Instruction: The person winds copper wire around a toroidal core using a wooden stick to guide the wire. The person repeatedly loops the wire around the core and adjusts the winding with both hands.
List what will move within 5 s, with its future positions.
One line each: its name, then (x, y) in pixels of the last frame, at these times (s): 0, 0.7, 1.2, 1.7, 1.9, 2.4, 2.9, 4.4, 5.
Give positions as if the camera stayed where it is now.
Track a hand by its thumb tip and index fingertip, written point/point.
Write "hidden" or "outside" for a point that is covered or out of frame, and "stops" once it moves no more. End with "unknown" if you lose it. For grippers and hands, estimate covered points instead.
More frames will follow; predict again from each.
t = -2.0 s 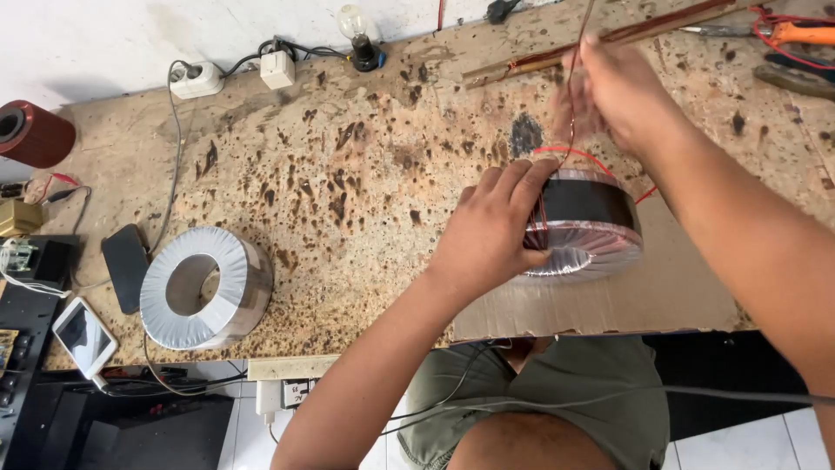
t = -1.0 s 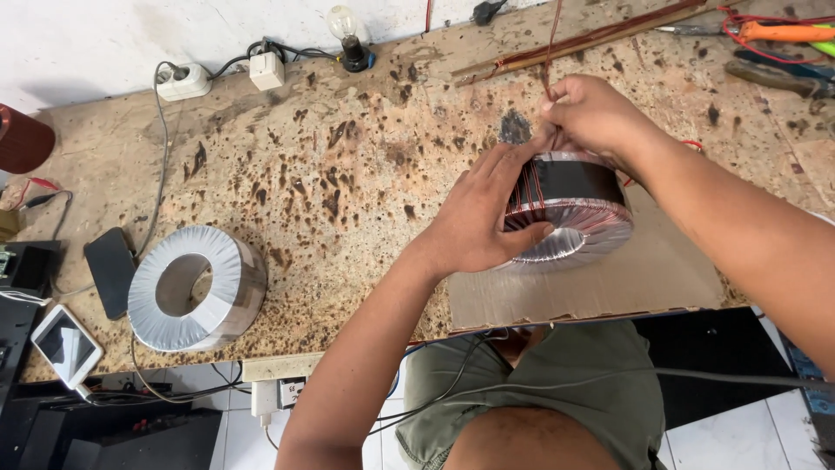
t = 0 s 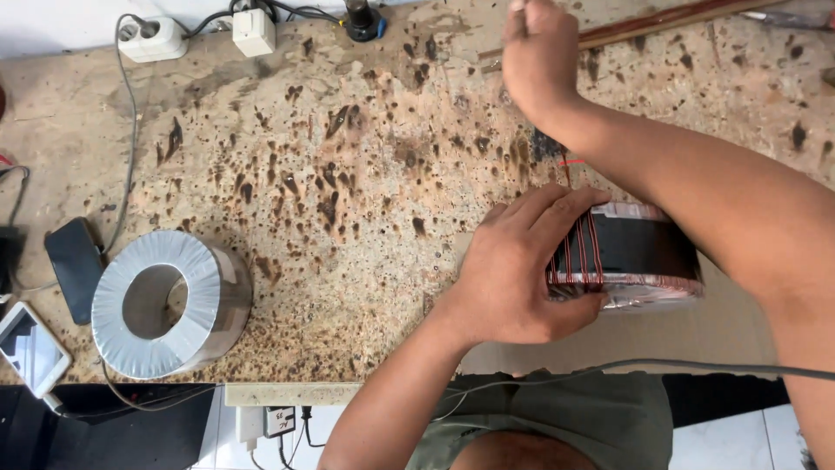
toroidal core with black band and copper windings: (618, 256) (620, 278) (603, 290) (599, 290) (599, 293) (594, 288) (621, 285) (628, 279) (632, 279)
loose length of copper wire: (565, 159) (711, 209) (655, 156) (654, 155) (657, 169) (737, 308) (686, 393) (590, 333) (613, 324)
left hand: (594, 294)/(602, 193) (601, 289)/(601, 192) (608, 293)/(602, 197) (606, 293)/(598, 196) (609, 299)/(599, 197) (609, 300)/(605, 200) (613, 310)/(605, 203) (604, 290)/(604, 196) (607, 289)/(611, 196)
right hand: (515, 4)/(506, 44) outside (636, 181)/(640, 165) (641, 181)/(636, 168) (644, 185)/(631, 180) (664, 320)/(649, 300) (631, 469)/(620, 452) (601, 305)/(591, 301) (618, 327)/(603, 327)

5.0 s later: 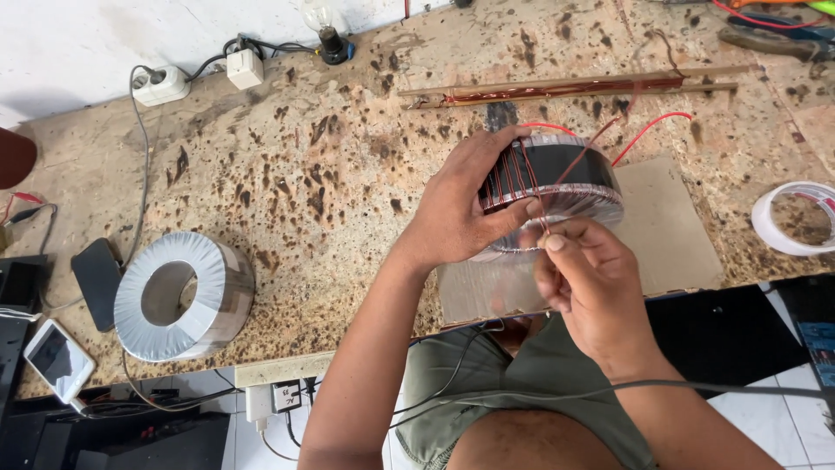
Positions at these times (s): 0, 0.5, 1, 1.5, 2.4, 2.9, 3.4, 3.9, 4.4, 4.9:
loose length of copper wire: (547, 235) (550, 238) (559, 249) (550, 242) (542, 247) (518, 273) (581, 314) (664, 331) (576, 326) (674, 313)
left hand: (534, 203)/(521, 126) (532, 208)/(522, 129) (538, 214)/(530, 130) (528, 202)/(524, 129) (537, 198)/(536, 161) (535, 195)/(531, 164) (539, 196)/(534, 165) (531, 191)/(528, 163) (541, 192)/(533, 154) (544, 190)/(529, 133)
right hand: (549, 235)/(541, 241) (554, 245)/(572, 224) (573, 249)/(559, 220) (561, 258)/(553, 229) (565, 268)/(548, 240) (494, 327)/(505, 289) (534, 368)/(578, 381) (774, 355)/(746, 355) (545, 217)/(532, 208) (563, 205)/(551, 197)

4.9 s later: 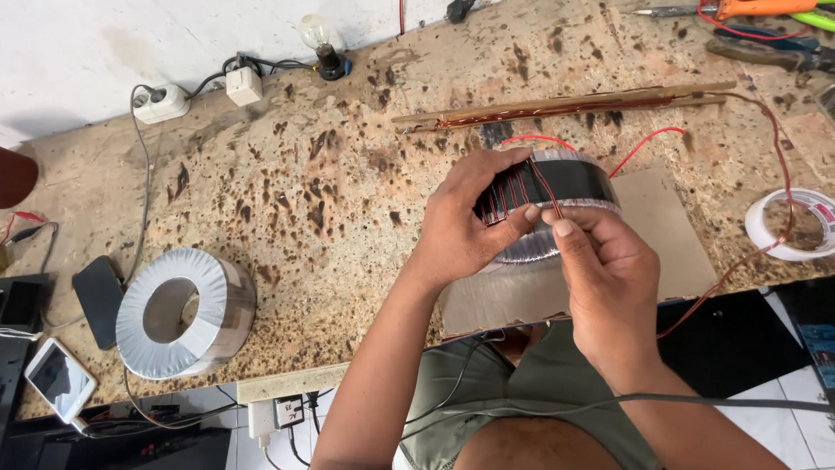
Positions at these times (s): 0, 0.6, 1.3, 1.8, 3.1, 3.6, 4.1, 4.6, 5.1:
toroidal core with black band and copper windings: (548, 202) (554, 203) (560, 195) (561, 199) (575, 203) (584, 204) (566, 208) (558, 204) (557, 200)
loose length of copper wire: (672, 326) (658, 311) (657, 286) (666, 288) (683, 287) (694, 293) (683, 300) (683, 299) (670, 280)
left hand: (541, 206)/(525, 151) (538, 212)/(541, 172) (539, 218)/(546, 155) (544, 217)/(551, 157) (580, 217)/(582, 159) (573, 223)/(578, 161) (547, 222)/(544, 189) (543, 221)/(539, 182) (534, 226)/(537, 130)
right hand: (560, 220)/(548, 213) (547, 241)/(535, 231) (542, 251)/(525, 247) (543, 262)/(570, 239) (563, 241)/(568, 245) (573, 245)/(551, 249) (551, 258)/(544, 245) (551, 261)/(544, 244) (537, 247)/(525, 244)

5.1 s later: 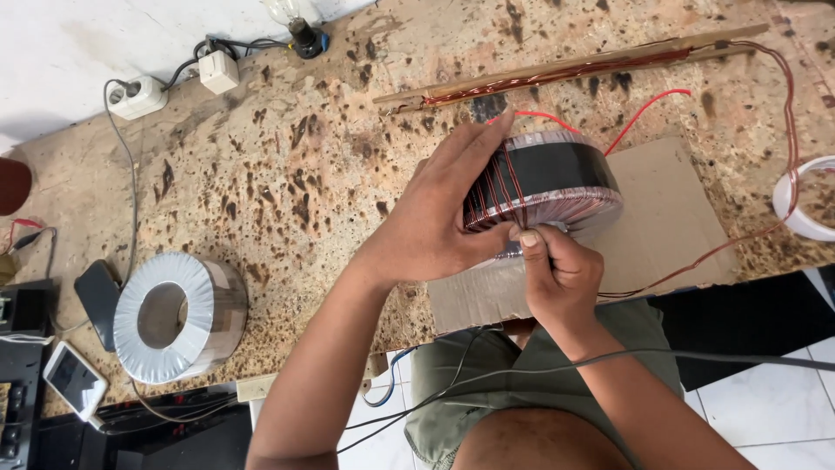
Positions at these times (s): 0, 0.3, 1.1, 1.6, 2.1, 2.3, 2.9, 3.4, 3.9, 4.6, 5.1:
loose length of copper wire: (678, 272) (685, 268) (686, 265) (683, 269) (684, 283) (687, 279) (685, 270) (701, 275) (702, 272) (700, 255) (718, 262)
left hand: (516, 222)/(514, 111) (523, 228)/(493, 141) (509, 239)/(488, 165) (536, 218)/(534, 139) (542, 215)/(539, 142) (548, 213)/(545, 140) (540, 210)/(535, 138) (538, 216)/(534, 141) (528, 213)/(535, 192) (541, 233)/(518, 135) (536, 233)/(513, 134)
right hand: (528, 239)/(517, 233) (530, 238)/(524, 251) (531, 239)/(525, 253) (534, 240)/(528, 254) (542, 230)/(572, 210) (543, 224)/(547, 236) (521, 221)/(529, 229) (538, 233)/(519, 236) (535, 249)/(528, 233) (537, 239)/(531, 249) outside

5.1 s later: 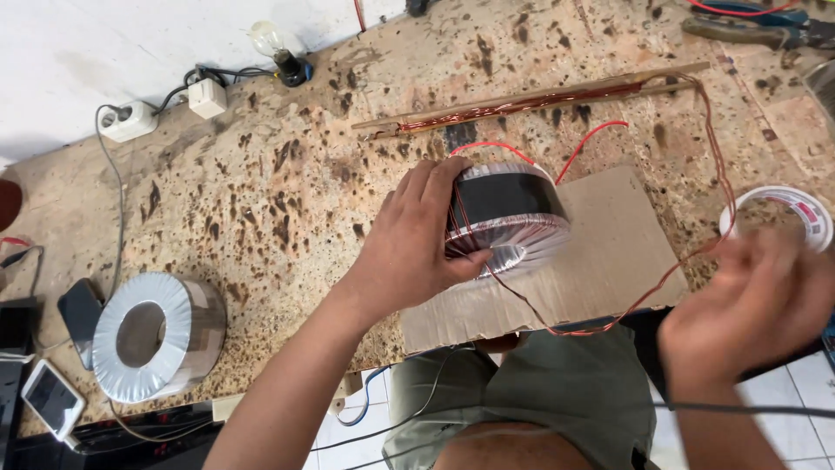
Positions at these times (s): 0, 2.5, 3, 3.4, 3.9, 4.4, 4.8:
toroidal core with black band and copper windings: (506, 218) (456, 207) (454, 215) (473, 220) (485, 216) (494, 214) (493, 209)
wooden stick loaded with copper wire: (528, 102) hidden (566, 354) (551, 360) (454, 243) (473, 228) (567, 19)
loose length of copper wire: (659, 285) (588, 281) (532, 341) (491, 348) (469, 334) (476, 326) (564, 74)
left hand: (490, 256)/(466, 165) (447, 183)/(431, 139) (444, 198)/(420, 145) (466, 231)/(434, 145) (476, 249)/(445, 156) (483, 252)/(457, 157) (482, 252)/(452, 157)
right hand: (782, 244)/(770, 249) outside/(820, 370) (665, 459)/(612, 444) (562, 354)/(555, 376) (525, 274)/(553, 263) (465, 158)/(480, 170) outside

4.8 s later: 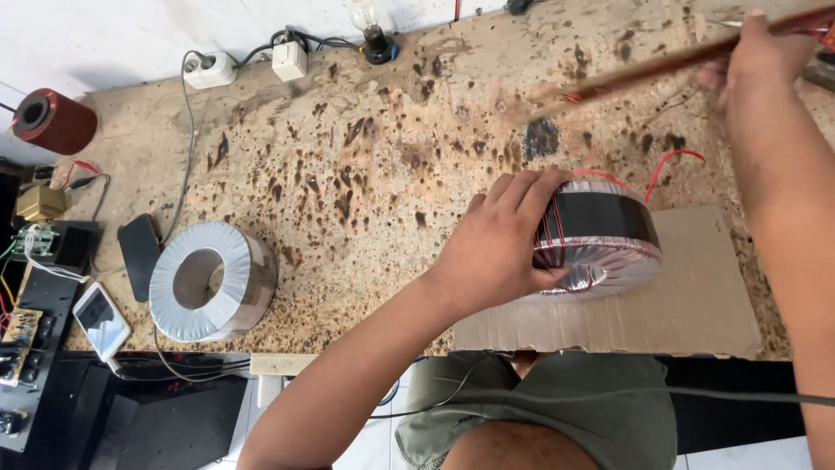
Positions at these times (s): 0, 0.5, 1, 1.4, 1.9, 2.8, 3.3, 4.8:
toroidal core with black band and copper windings: (594, 236) (617, 248) (615, 249) (614, 250) (592, 227) (587, 257) (576, 263) (575, 263)
wooden stick loaded with copper wire: (698, 55) (619, 42) stops
loose length of copper wire: (665, 107) (627, 120) (603, 116) (594, 143) (557, 156) (584, 148) (634, 134) (626, 135)
left hand: (569, 276)/(563, 177) (585, 291)/(596, 181) (587, 279)/(600, 182) (611, 261)/(602, 181) (575, 218)/(583, 176) (568, 273)/(560, 161) (573, 277)/(573, 186) (574, 275)/(571, 181)
right hand: (748, 13)/(770, 26) (581, 184)/(589, 211) (608, 69)/(592, 85) (608, 74)/(624, 49) (540, 66)/(527, 58) unknown

